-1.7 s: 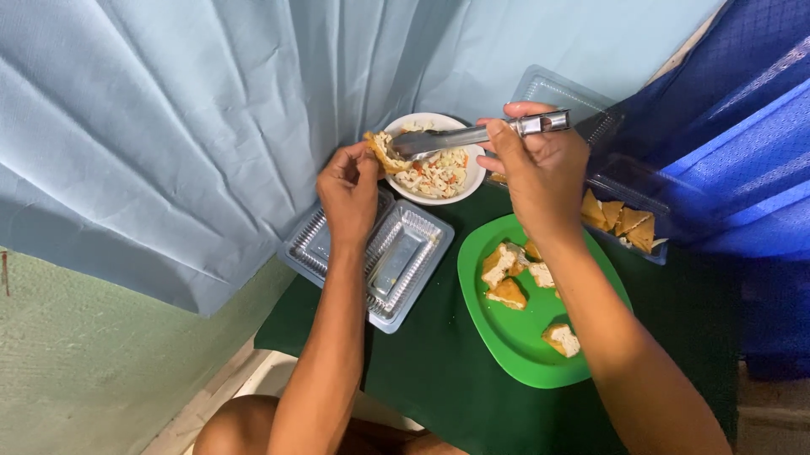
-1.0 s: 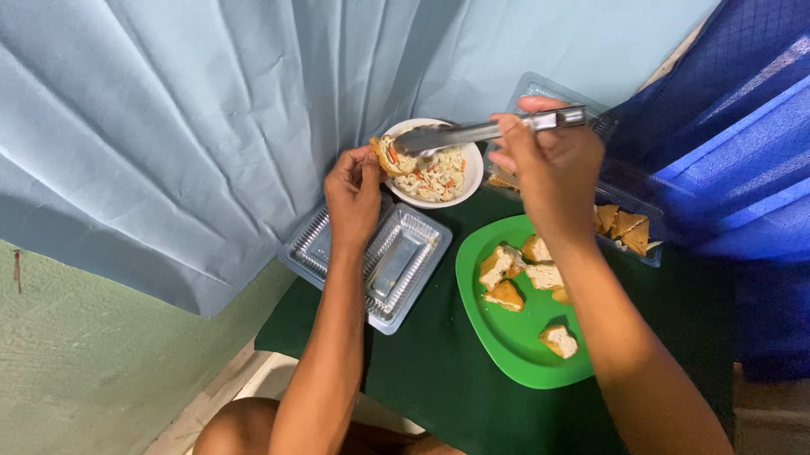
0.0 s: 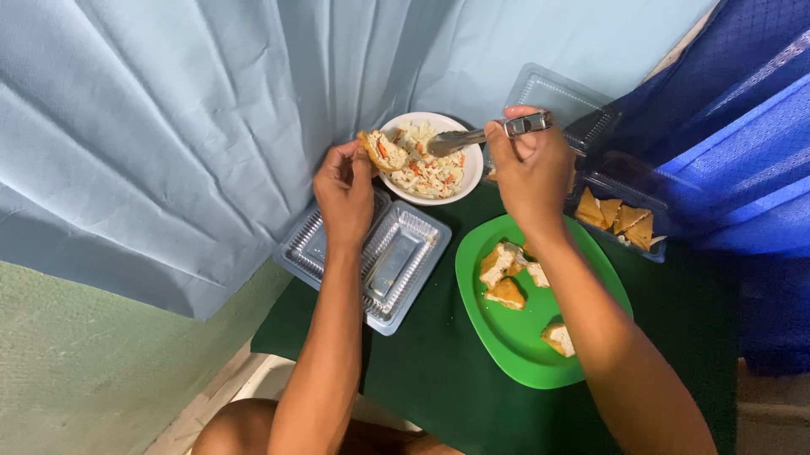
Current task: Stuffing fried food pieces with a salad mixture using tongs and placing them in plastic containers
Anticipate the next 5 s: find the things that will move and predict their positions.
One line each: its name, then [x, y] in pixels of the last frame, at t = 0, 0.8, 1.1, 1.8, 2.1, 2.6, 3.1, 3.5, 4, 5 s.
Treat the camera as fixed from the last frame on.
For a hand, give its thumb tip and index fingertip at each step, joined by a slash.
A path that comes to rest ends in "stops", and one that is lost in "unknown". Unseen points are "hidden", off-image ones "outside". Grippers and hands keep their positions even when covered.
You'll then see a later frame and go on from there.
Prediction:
metal tongs: [487, 133] [477, 127] [480, 127] [474, 129] [464, 139] [497, 128] [494, 131] [470, 124] [467, 133] [491, 129]
right hand: [489, 129]/[506, 117] [491, 115]/[507, 107] [495, 113]/[512, 105] [488, 120]/[504, 109] [474, 133]/[490, 122] [505, 126]/[524, 115] [502, 123]/[517, 115] [486, 111]/[503, 101] [482, 121]/[498, 112] [501, 120]/[516, 116]

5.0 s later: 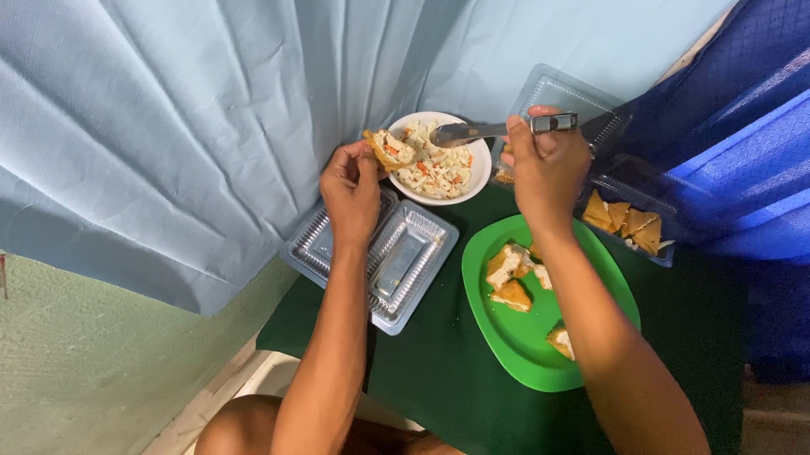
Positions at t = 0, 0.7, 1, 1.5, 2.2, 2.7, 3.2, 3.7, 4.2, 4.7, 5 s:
metal tongs: [502, 129] [496, 131] [507, 127] [525, 114] [491, 132] [501, 135] [492, 137] [492, 138] [491, 141] [505, 141] [515, 141]
left hand: [367, 150]/[373, 143] [367, 150]/[373, 144] [369, 151]/[375, 143] [370, 151]/[375, 144] [370, 150]/[377, 142] [374, 151]/[380, 146] [376, 151]/[380, 143] [376, 151]/[380, 144] [377, 150]/[379, 142] [404, 167]/[383, 125] [401, 165]/[378, 120]
right hand: [513, 120]/[528, 116] [509, 120]/[520, 117] [523, 115]/[535, 111] [553, 99]/[564, 92] [516, 116]/[525, 114] [522, 123]/[533, 120] [517, 125]/[531, 122] [513, 131]/[531, 121] [513, 130]/[528, 124] [540, 129]/[549, 125] [543, 129]/[552, 124]

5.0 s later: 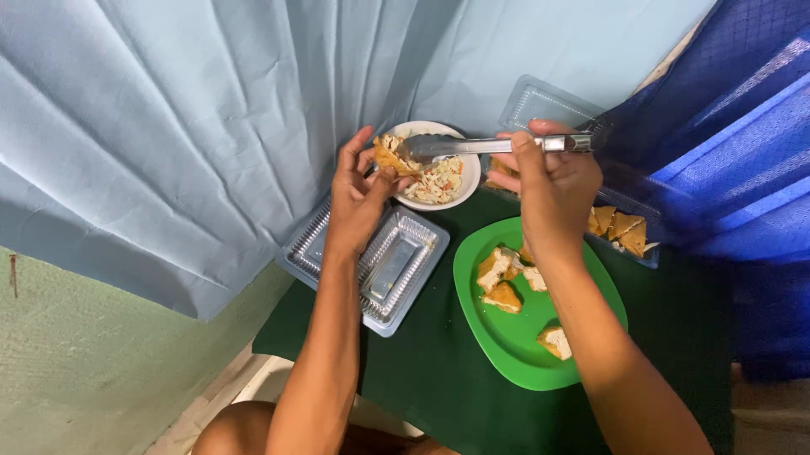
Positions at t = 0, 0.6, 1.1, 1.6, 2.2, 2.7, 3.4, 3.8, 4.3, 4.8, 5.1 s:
metal tongs: [496, 145] [505, 146] [512, 164] [551, 152] [514, 165] [502, 157] [506, 136] [505, 140] [499, 147] stops
left hand: [392, 170]/[369, 127] [380, 168]/[361, 129] [385, 164]/[366, 134] [383, 177]/[368, 131] [386, 170]/[368, 136] [386, 170]/[370, 138] [396, 175]/[382, 139] [398, 177]/[385, 137] [405, 181]/[394, 140] [408, 184]/[393, 142] [407, 185]/[394, 148]
right hand: [521, 134]/[530, 129] [525, 136]/[540, 130] [529, 155]/[545, 146] [583, 148]/[593, 137] [527, 159]/[545, 151] [509, 151]/[531, 144] [541, 126]/[545, 121] [537, 130]/[547, 124] [519, 134]/[530, 129] [530, 138]/[537, 134] [529, 136]/[535, 136]

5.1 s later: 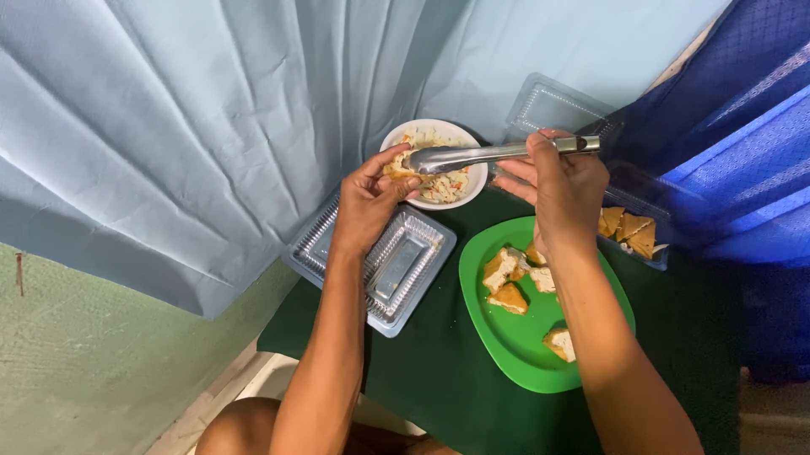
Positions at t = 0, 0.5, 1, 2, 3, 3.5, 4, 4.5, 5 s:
metal tongs: [502, 152] [510, 151] [469, 138] [489, 141] [498, 130] [487, 135] [494, 125] [465, 131] [496, 127]
stuffed fried tofu piece: [404, 167] [384, 155] [375, 150] [379, 149] [389, 152] [385, 156] [381, 151] stops
left hand: [412, 185]/[399, 148] [391, 163]/[373, 138] [383, 158]/[363, 136] [386, 159]/[365, 137] [398, 167]/[375, 138] [402, 171]/[379, 137] [390, 167]/[368, 138] [385, 161]/[360, 136] [387, 161]/[362, 135]
right hand: [536, 137]/[542, 137] [535, 139]/[548, 133] [481, 132]/[499, 122] [499, 135]/[515, 128] [523, 119]/[534, 119] [511, 119]/[523, 119] [518, 111]/[533, 110] [472, 128]/[490, 117] [490, 121]/[505, 136]

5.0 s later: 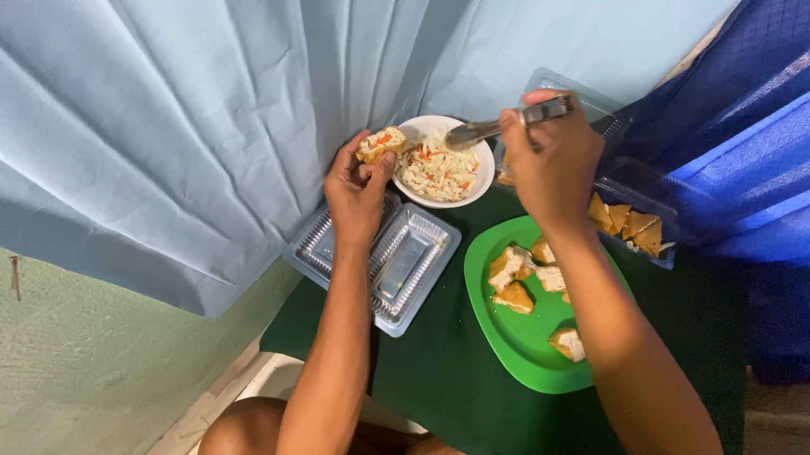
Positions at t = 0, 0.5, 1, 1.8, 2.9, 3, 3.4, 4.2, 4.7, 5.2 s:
metal tongs: [508, 123] [496, 130] [520, 124] [523, 127] [514, 140] [510, 140] [527, 135] [518, 140] [520, 136] [512, 146]
stuffed fried tofu piece: [381, 144] [383, 143] [383, 143] [409, 156] [410, 163] [410, 163] stops
left hand: [392, 157]/[366, 130] [393, 156]/[367, 130] [393, 155]/[369, 128] [418, 169]/[398, 131] [415, 171]/[408, 142] [415, 170]/[408, 141] [418, 173]/[405, 139] [418, 174]/[413, 150] [418, 173]/[410, 145] [420, 178]/[407, 144]
right hand: [502, 116]/[517, 132] [493, 123]/[520, 112] [527, 118]/[546, 111] [560, 110]/[568, 101] [532, 126]/[546, 124] [535, 127]/[549, 123] [573, 129]/[572, 127] [550, 127]/[560, 119] [566, 128]/[568, 129] [545, 129]/[543, 142]

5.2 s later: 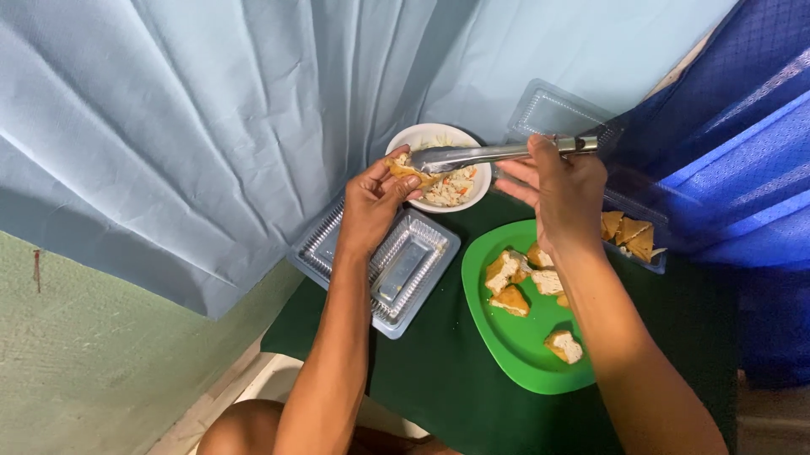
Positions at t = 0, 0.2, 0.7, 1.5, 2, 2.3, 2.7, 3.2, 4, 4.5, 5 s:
metal tongs: [504, 152] [505, 147] [514, 151] [511, 153] [525, 149] [526, 149] [519, 153] [518, 157] [525, 158] [531, 143] [497, 159]
stuffed fried tofu piece: [413, 171] [410, 170] [411, 168] [410, 171] [414, 170] [418, 169] [419, 169] [413, 171] [410, 168] [406, 162] [388, 156]
left hand: [416, 182]/[404, 150] [415, 181]/[402, 148] [415, 181]/[400, 147] [421, 185]/[407, 150] [420, 187]/[404, 150] [422, 187]/[408, 153] [423, 187]/[410, 154] [421, 186]/[409, 154] [420, 184]/[407, 153] [413, 176]/[399, 150] [395, 165]/[379, 147]
right hand: [534, 136]/[532, 148] [530, 132]/[530, 141] [554, 137]/[556, 140] [529, 138]/[540, 139] [560, 137]/[565, 136] [554, 137]/[565, 134] [531, 148]/[552, 136] [539, 147]/[554, 141] [540, 147]/[557, 142] [561, 133]/[578, 126] [499, 155]/[519, 145]

